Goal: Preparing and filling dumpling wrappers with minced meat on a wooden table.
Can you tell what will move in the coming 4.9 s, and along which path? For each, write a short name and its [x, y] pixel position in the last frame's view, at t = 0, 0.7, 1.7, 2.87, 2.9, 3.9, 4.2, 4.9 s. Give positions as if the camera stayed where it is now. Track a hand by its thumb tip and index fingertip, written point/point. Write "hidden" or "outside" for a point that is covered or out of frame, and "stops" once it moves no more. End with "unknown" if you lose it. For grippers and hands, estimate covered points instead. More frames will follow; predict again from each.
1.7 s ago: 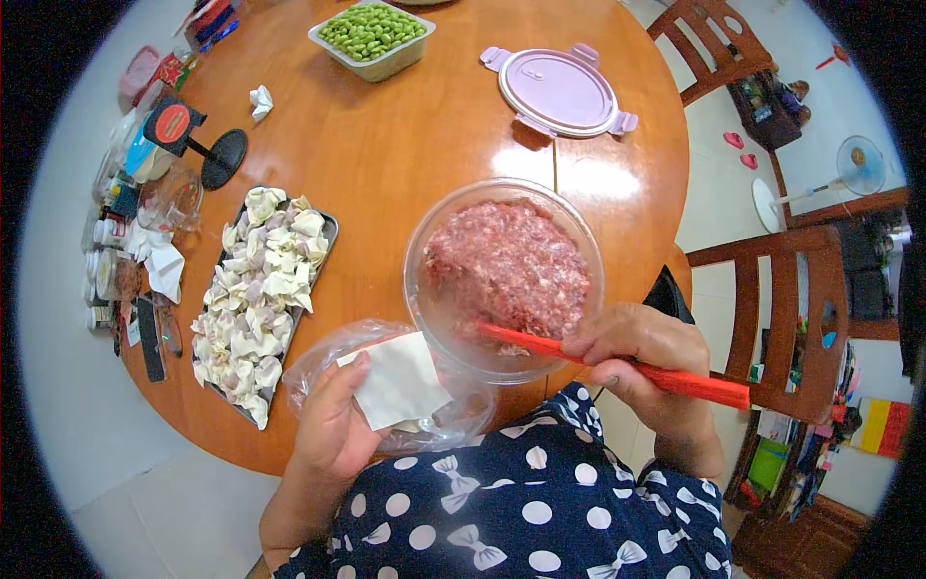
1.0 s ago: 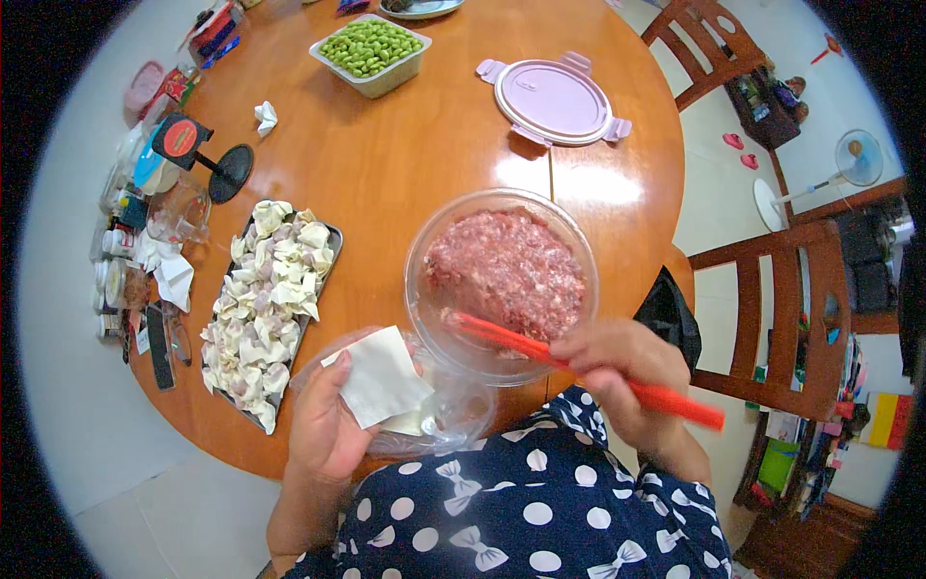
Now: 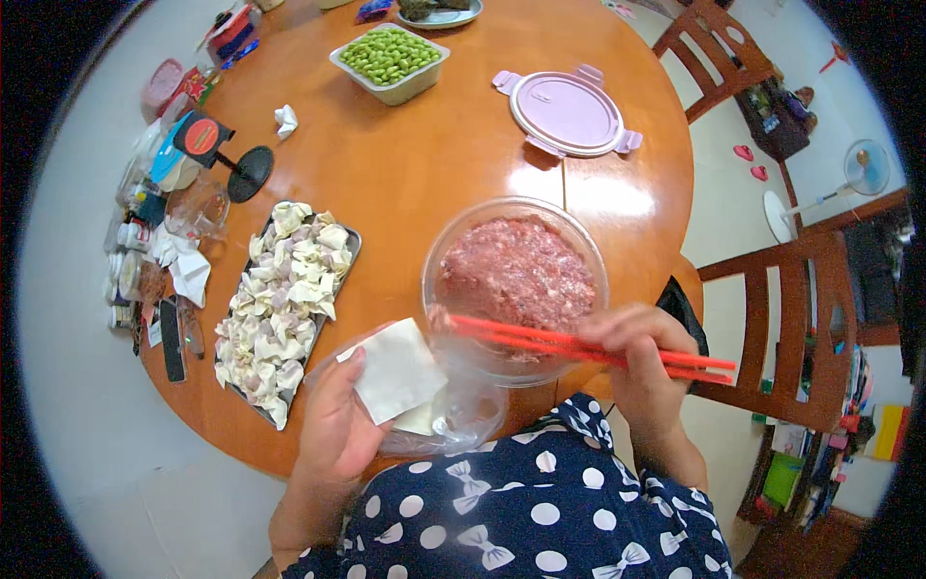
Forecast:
pair of red chopsticks: [590, 350] [582, 402] [540, 420] [528, 431] [522, 430] [534, 394] [542, 382] [565, 368]
square dumpling wrapper: [395, 371] [400, 351] [395, 373] [379, 363] [378, 364] [271, 314] hidden hidden
square dumpling wrapper: hidden hidden hidden hidden hidden [385, 399] [404, 387] [399, 394]
left hand: [359, 351]/[397, 329] [349, 335]/[400, 317] [398, 371]/[405, 347] [370, 336]/[379, 302] [372, 336]/[380, 302] [239, 330]/[252, 316] [415, 433]/[416, 409] [385, 398]/[382, 392]
right hand: [619, 342]/[596, 346] [611, 496]/[598, 447] [546, 472]/[545, 435] [537, 498]/[532, 452] [534, 497]/[530, 451] [582, 476]/[557, 422] [611, 455]/[585, 404] [648, 444]/[606, 394]

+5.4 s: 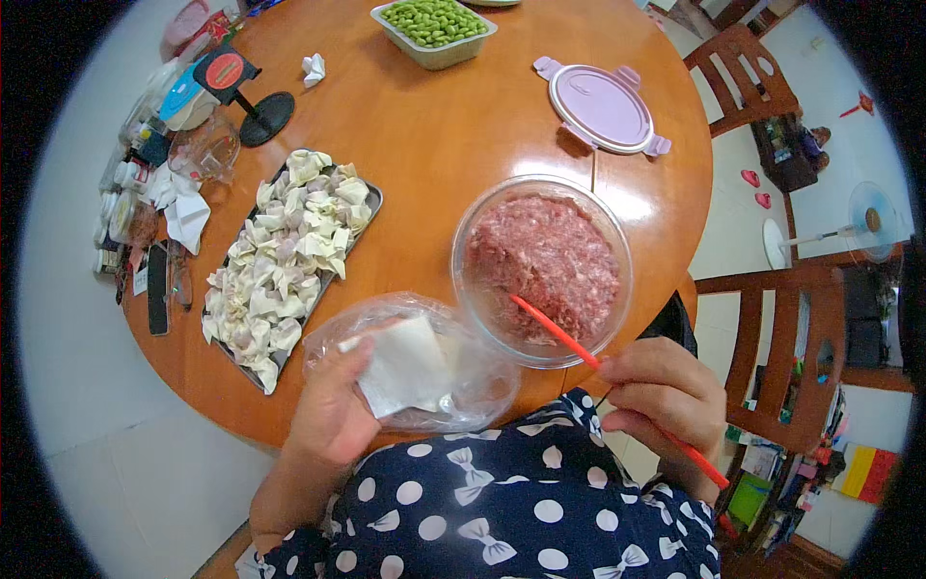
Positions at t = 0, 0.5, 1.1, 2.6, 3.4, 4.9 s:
pair of red chopsticks: [622, 386] [637, 377] [633, 388] [619, 332] [593, 394] [565, 407]
square dumpling wrapper: [401, 365] [438, 374] [441, 373] [424, 364] [415, 327] [406, 340]
left hand: [361, 334]/[402, 320] [412, 346]/[445, 339] [413, 347]/[444, 337] [392, 335]/[423, 318] [368, 298]/[428, 283] [401, 302]/[441, 301]
right hand: [596, 427]/[619, 395] [609, 404]/[625, 374] [596, 412]/[616, 381] [663, 310]/[648, 320] [624, 474]/[615, 437] [570, 461]/[568, 425]

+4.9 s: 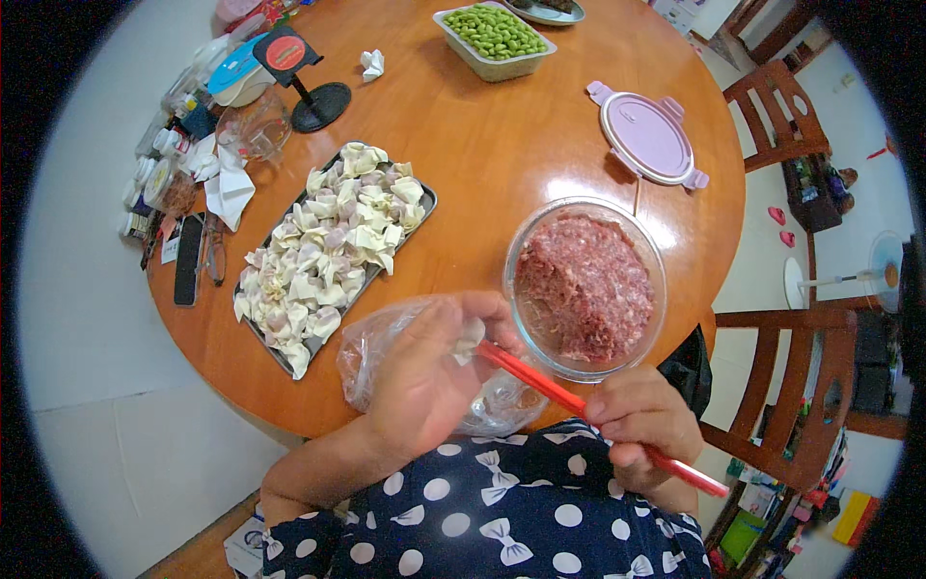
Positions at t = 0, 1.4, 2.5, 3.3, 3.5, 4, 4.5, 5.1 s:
pair of red chopsticks: [600, 417] [558, 418] [607, 376] [613, 400] [615, 401] [618, 385] [647, 384] [564, 428]
square dumpling wrapper: hidden [441, 371] [464, 361] [452, 363] [463, 363] [463, 361] [456, 352] [463, 326]
left hand: [459, 302]/[496, 307] [284, 162]/[315, 151] [452, 400]/[452, 389] [416, 324]/[450, 315] [436, 334]/[466, 325] [434, 330]/[463, 318] [417, 318]/[453, 307] [422, 295]/[476, 291]
right hand: [600, 468]/[601, 435] [571, 504]/[562, 452] [659, 451]/[627, 406] [589, 425]/[604, 399] [588, 412]/[603, 387] [596, 383]/[603, 371] [656, 393]/[644, 385] [571, 480]/[568, 462]

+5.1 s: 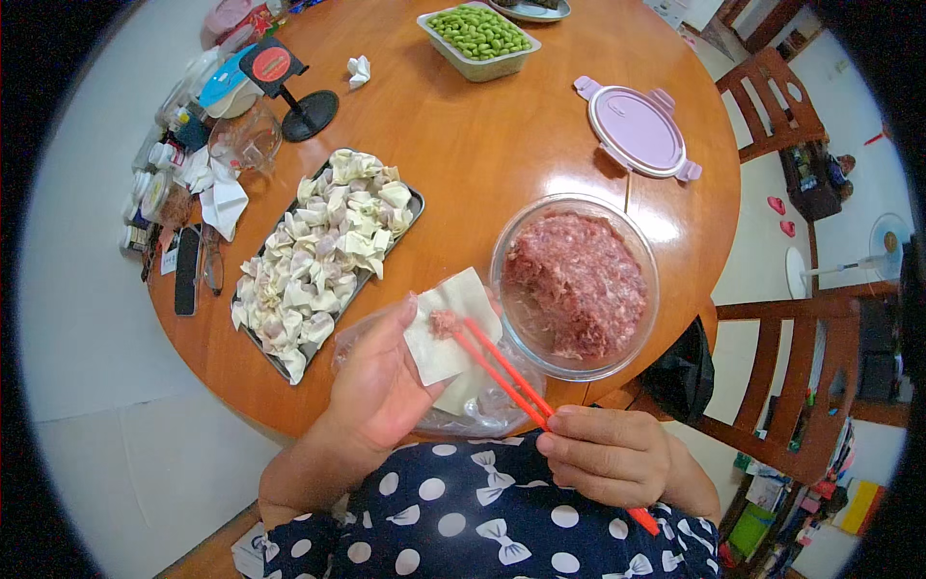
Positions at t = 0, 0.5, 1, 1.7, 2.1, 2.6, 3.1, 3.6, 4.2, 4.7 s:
pair of red chopsticks: [556, 427] [620, 382] [600, 390] [629, 374] [569, 405] [593, 392] [589, 419] [589, 414] [570, 426] [507, 451]
square dumpling wrapper: [450, 327] [437, 331] [433, 333] [438, 337] [445, 333] [434, 357] [445, 350] [431, 347] [432, 325] hidden
left hand: [409, 298]/[464, 292] [392, 300]/[448, 291] [394, 305]/[447, 296] [398, 311]/[446, 295] [405, 303]/[462, 293] [397, 299]/[460, 316] [454, 349]/[467, 316] [443, 347]/[441, 315] [426, 295]/[446, 271] [346, 283]/[373, 296]
right hand: [565, 479]/[560, 461] [593, 414]/[609, 381] [573, 403]/[587, 381] [659, 392]/[641, 378] [588, 462]/[591, 433] [625, 431]/[604, 408] [584, 476]/[580, 433] [640, 472]/[603, 436] [564, 494]/[564, 451] [517, 504]/[507, 477]

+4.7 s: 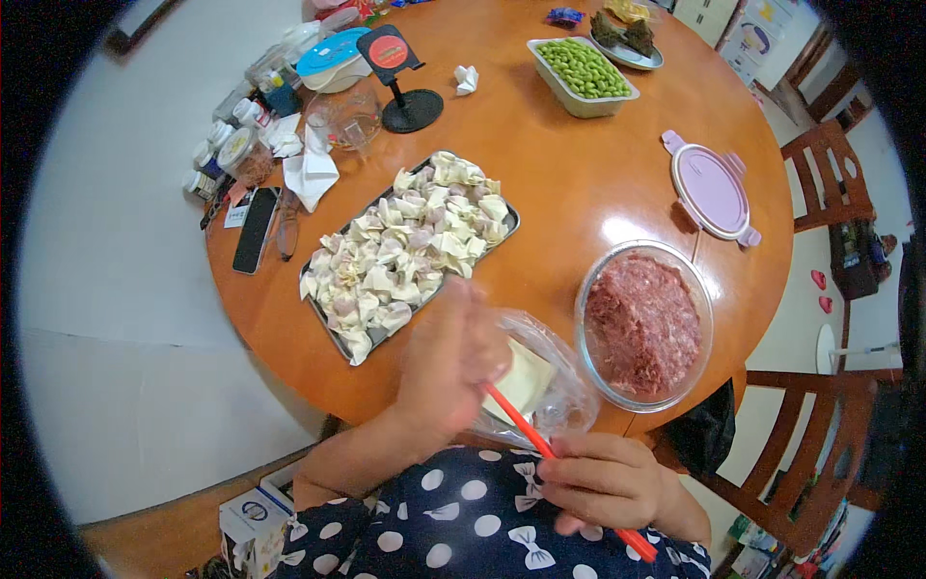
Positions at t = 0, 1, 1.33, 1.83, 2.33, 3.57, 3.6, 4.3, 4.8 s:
pair of red chopsticks: [560, 465] [659, 413] [661, 409] [657, 417] [621, 444] [702, 413] [706, 407] [655, 402] [671, 402]
square dumpling wrapper: [518, 379] [518, 379] [518, 379] [513, 381] [507, 382] [461, 344] [455, 340] [503, 375] [513, 374]
clear plastic bag of dumpling wrappers: [506, 379] [506, 379] [506, 379] [506, 371] [495, 365] [502, 369] stops
left hand: [447, 280]/[471, 298] [502, 420]/[513, 406] [502, 409]/[503, 403] [536, 416]/[556, 368] [504, 405]/[513, 343] [453, 336]/[457, 339] [431, 322]/[444, 326] [493, 336]/[524, 333] [503, 335]/[536, 332]
right hand: [555, 517]/[558, 488] [699, 500]/[667, 450] [704, 492]/[670, 445] [695, 493]/[664, 448] [605, 504]/[607, 456] [739, 475]/[708, 438] [735, 469]/[710, 432] [632, 405]/[648, 397] [649, 407]/[665, 397]

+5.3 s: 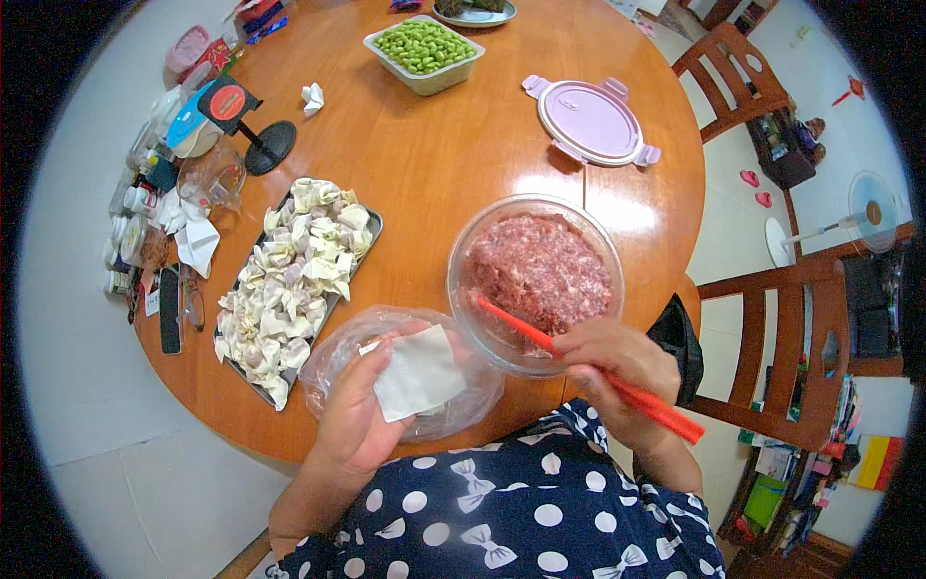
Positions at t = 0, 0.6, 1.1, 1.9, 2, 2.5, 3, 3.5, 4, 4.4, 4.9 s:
pair of red chopsticks: [590, 369] [644, 333] [634, 321] [591, 378] [588, 370] [593, 369] [590, 380] [567, 419] [577, 423] [548, 428] [543, 431]
square dumpling wrapper: [415, 373] [417, 372] [414, 372] [433, 365] [433, 367] [432, 360] [417, 385] [414, 358] [394, 354] [407, 353] [412, 345]
left hand: [386, 346]/[425, 328] [386, 340]/[421, 324] [383, 340]/[417, 324] [392, 329]/[443, 312] [390, 330]/[447, 313] [387, 323]/[443, 307] [389, 329]/[441, 342] [431, 355]/[434, 323] [403, 361]/[400, 301] [394, 315]/[419, 313] [389, 304]/[412, 300]
right hand: [564, 371]/[571, 357] [654, 332]/[648, 328] [650, 319]/[644, 319] [656, 380]/[627, 375] [637, 374]/[613, 372] [640, 377]/[618, 374] [626, 381]/[604, 381] [560, 463]/[565, 437] [614, 465]/[596, 433] [544, 477]/[546, 441] [536, 476]/[537, 442]

